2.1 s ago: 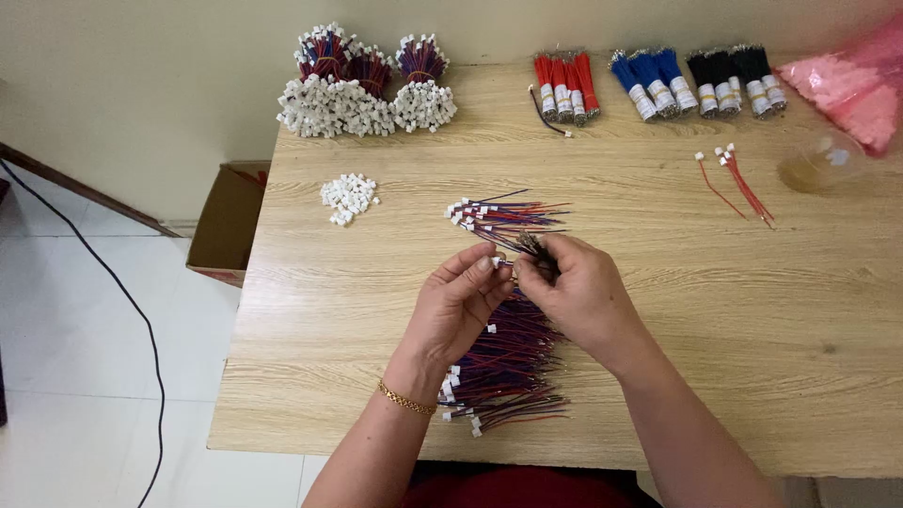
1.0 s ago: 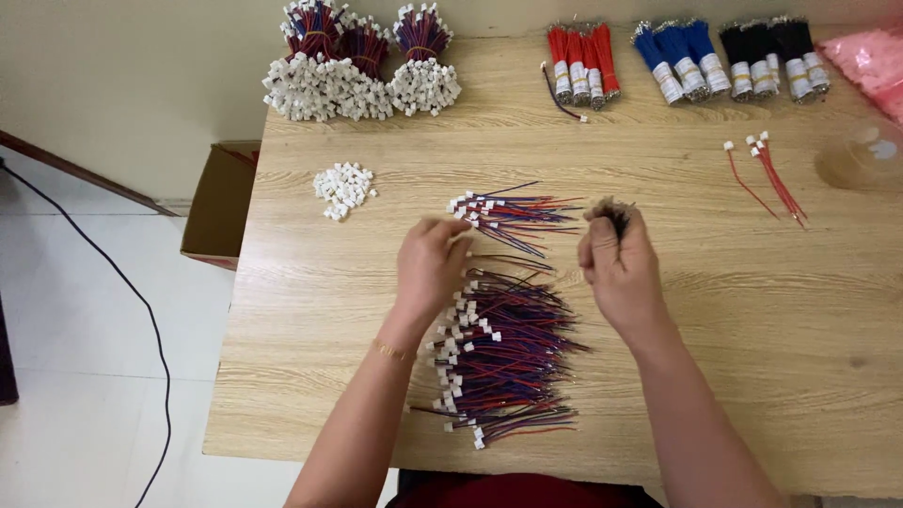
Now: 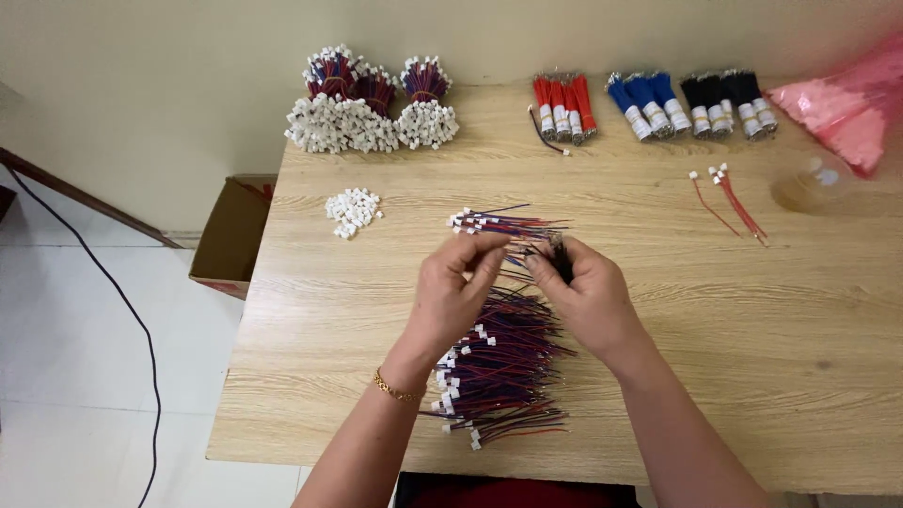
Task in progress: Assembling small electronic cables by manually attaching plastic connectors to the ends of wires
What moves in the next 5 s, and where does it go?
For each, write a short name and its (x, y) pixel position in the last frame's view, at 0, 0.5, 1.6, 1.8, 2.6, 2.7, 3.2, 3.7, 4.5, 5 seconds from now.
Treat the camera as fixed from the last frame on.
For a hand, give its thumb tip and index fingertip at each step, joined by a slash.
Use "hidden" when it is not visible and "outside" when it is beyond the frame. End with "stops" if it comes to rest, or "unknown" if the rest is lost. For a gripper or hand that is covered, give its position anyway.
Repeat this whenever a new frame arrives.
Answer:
bunch of black wires: (560, 258) (552, 271) (539, 275) (533, 278) (586, 228) (576, 229) (553, 244) (553, 267) (550, 276) (548, 276)
red-blue cable with white connector: (519, 250) (520, 271) (515, 278) (512, 279) (501, 262) (501, 262) (501, 262) hidden hidden hidden
red-blue cable with white connector: hidden hidden hidden hidden hidden hidden (499, 227) (528, 266) (519, 277) (519, 282)
left hand: (498, 251)/(510, 240) (506, 270)/(511, 260) (495, 273)/(504, 263) (497, 275)/(504, 265) (457, 250)/(461, 242) (452, 235)/(457, 223) (460, 227)/(461, 218) (520, 266)/(521, 258) (498, 267)/(512, 266) (497, 270)/(510, 269)
right hand: (533, 257)/(537, 265) (523, 275)/(530, 268) (518, 277)/(523, 270) (515, 280)/(516, 271) (571, 224)/(561, 234) (565, 225)/(556, 244) (540, 246)/(542, 266) (526, 262)/(527, 272) (526, 281)/(533, 278) (525, 275)/(534, 272)

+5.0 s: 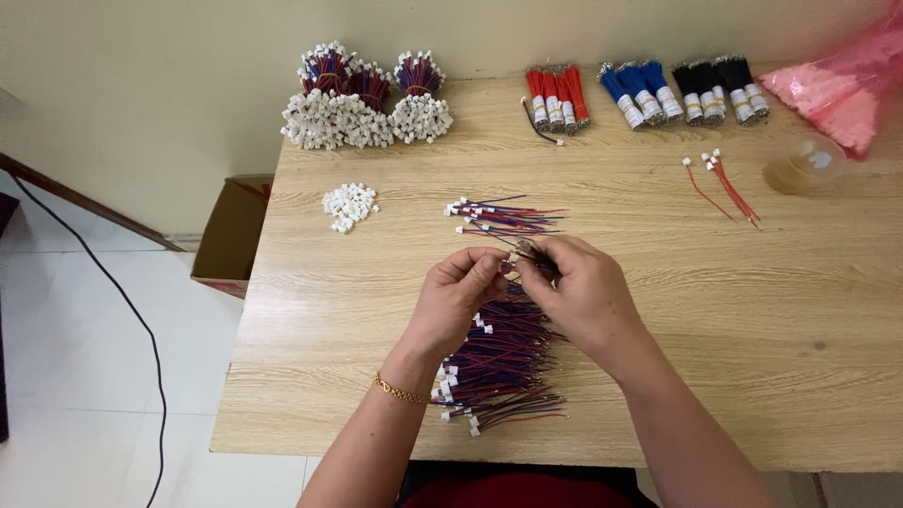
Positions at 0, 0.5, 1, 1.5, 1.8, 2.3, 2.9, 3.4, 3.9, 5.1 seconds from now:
bunch of black wires: (540, 262) (540, 261) (533, 262) (525, 266) (522, 264) (549, 224) (534, 242) (530, 259) (531, 263) (571, 224)
red-blue cable with white connector: (512, 270) (513, 272) (510, 273) (508, 274) (505, 275) (500, 252) hidden hidden hidden hidden
left hand: (491, 259)/(505, 258) (494, 258)/(507, 256) (493, 259)/(505, 258) (496, 268)/(505, 269) (498, 267)/(504, 266) (466, 234)/(463, 227) (486, 252)/(489, 242) (479, 262)/(485, 255) (488, 267)/(493, 257) (473, 228)/(479, 223)
right hand: (518, 261)/(527, 259) (521, 268)/(528, 260) (515, 271)/(524, 260) (506, 270)/(514, 269) (504, 267)/(509, 266) (536, 224)/(528, 238) (509, 247)/(510, 243) (503, 269)/(519, 275) (511, 271)/(521, 274) (553, 222)/(549, 232)

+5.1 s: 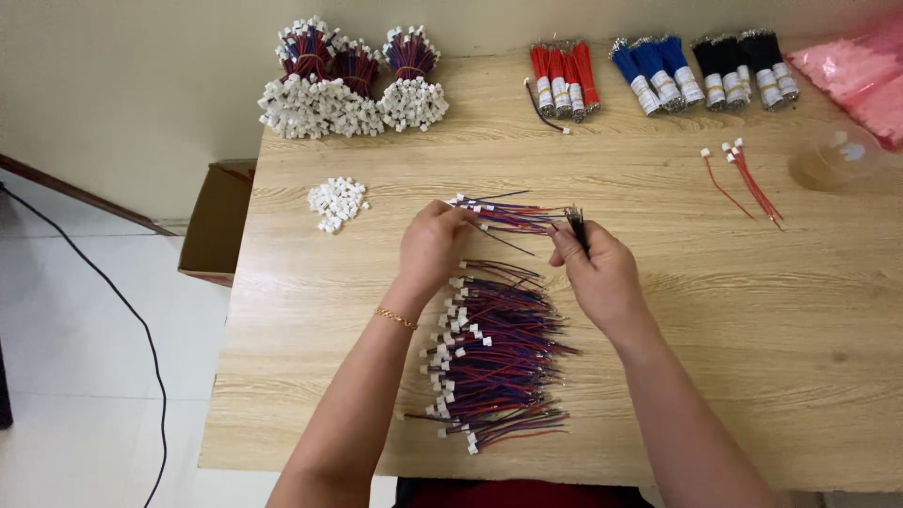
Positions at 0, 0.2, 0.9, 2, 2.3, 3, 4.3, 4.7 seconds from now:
bunch of black wires: (578, 233) (580, 231) (553, 266) (528, 284) (528, 281) (562, 248) (530, 277) (538, 286)
red-blue cable with white connector: hidden (517, 227) (511, 257) (505, 291) (503, 289) (502, 271) hidden hidden
red-blue cable with white connector: hidden hidden hidden hidden hidden (504, 245) (509, 279) (508, 291)
left hand: (471, 229)/(478, 224) (486, 231)/(488, 224) (485, 253)/(495, 244) (486, 277)/(499, 273) (490, 275)/(499, 271) (478, 270)/(479, 266) (494, 277)/(497, 267) (492, 285)/(498, 280)
right hand: (559, 230)/(554, 241) (563, 230)/(556, 235) (526, 266)/(527, 263) (511, 295)/(518, 286) (508, 293)/(516, 284) (546, 244)/(534, 251) (518, 280)/(521, 297) (511, 294)/(516, 287)

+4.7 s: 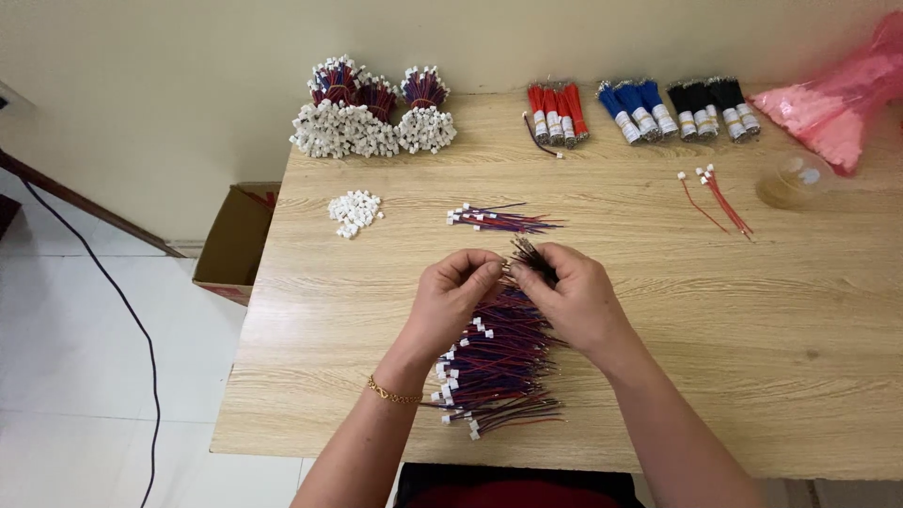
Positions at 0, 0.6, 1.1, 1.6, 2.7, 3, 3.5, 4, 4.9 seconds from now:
bunch of black wires: (538, 262) (531, 264) (532, 263) (534, 245) (562, 227) (555, 231) (527, 246) (532, 260) (535, 267)
red-blue cable with white connector: hidden hidden hidden hidden hidden (495, 227) (507, 244) (513, 264) (513, 272)
left hand: (497, 266)/(502, 264) (482, 265)/(494, 255) (488, 265)/(498, 255) (493, 264)/(498, 258) (457, 227)/(456, 218) (463, 223)/(458, 218) (488, 245)/(499, 234) (504, 267)/(509, 260) (494, 269)/(496, 249)
right hand: (514, 268)/(518, 265) (510, 268)/(513, 265) (512, 264)/(519, 262) (521, 254)/(518, 262) (552, 228)/(550, 246) (546, 230)/(544, 249) (522, 245)/(520, 266) (519, 261)/(517, 266) (514, 269)/(520, 267)

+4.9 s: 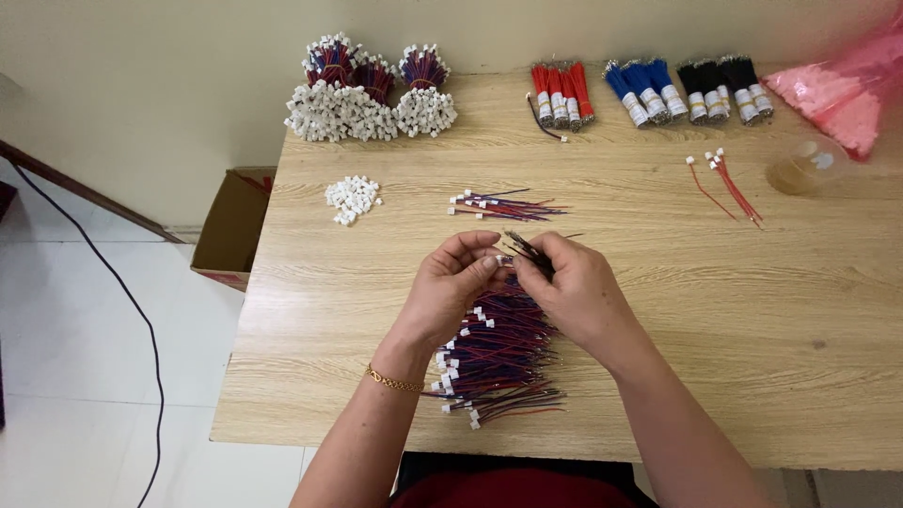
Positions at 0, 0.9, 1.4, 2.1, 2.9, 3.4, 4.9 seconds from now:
bunch of black wires: (536, 258) (537, 256) (523, 258) (677, 203) (580, 221) (570, 230) (549, 258)
red-blue cable with white connector: hidden hidden hidden hidden (511, 213) (516, 210) (520, 262)
left hand: (493, 260)/(495, 239) (498, 262)/(498, 238) (501, 265)/(498, 241) (487, 268)/(488, 256) (482, 223)/(479, 212) (479, 213)/(481, 207) (495, 259)/(503, 251)
right hand: (514, 261)/(521, 258) (517, 265)/(523, 261) (511, 263)/(516, 260) (661, 189)/(645, 192) (566, 210)/(556, 218) (541, 229)/(543, 229) (527, 267)/(532, 265)

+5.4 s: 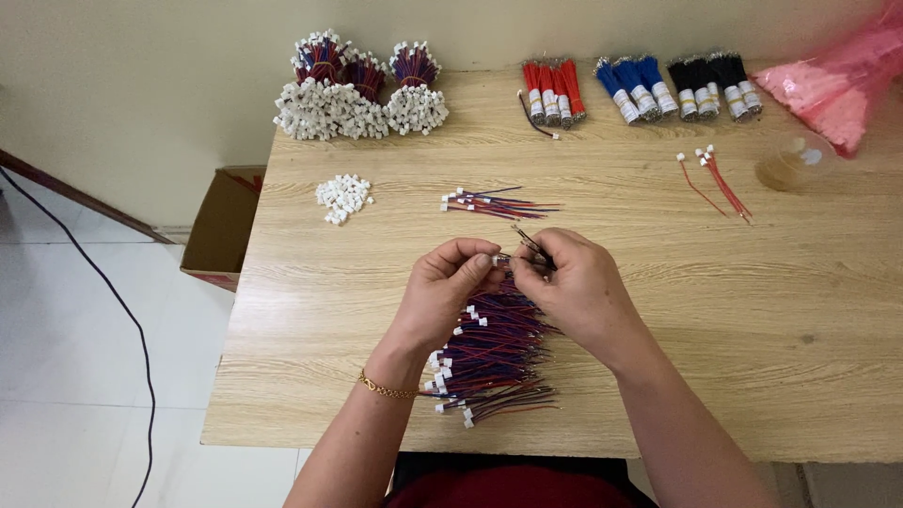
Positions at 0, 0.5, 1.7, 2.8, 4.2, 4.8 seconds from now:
bunch of black wires: (539, 254) (532, 247) (580, 212) (540, 251) (533, 254) (519, 257)
red-blue cable with white connector: (512, 261) (508, 257) (495, 245) hidden hidden hidden
red-blue cable with white connector: hidden hidden (468, 190) (521, 248) (509, 259) (502, 264)
left hand: (487, 259)/(496, 249) (492, 259)/(497, 251) (433, 191)/(428, 185) (512, 249)/(512, 246) (489, 243)/(501, 242) (493, 254)/(502, 254)
right hand: (515, 263)/(522, 259) (513, 244)/(507, 253) (564, 205)/(554, 207) (528, 253)/(527, 250) (514, 258)/(522, 259) (502, 261)/(511, 260)

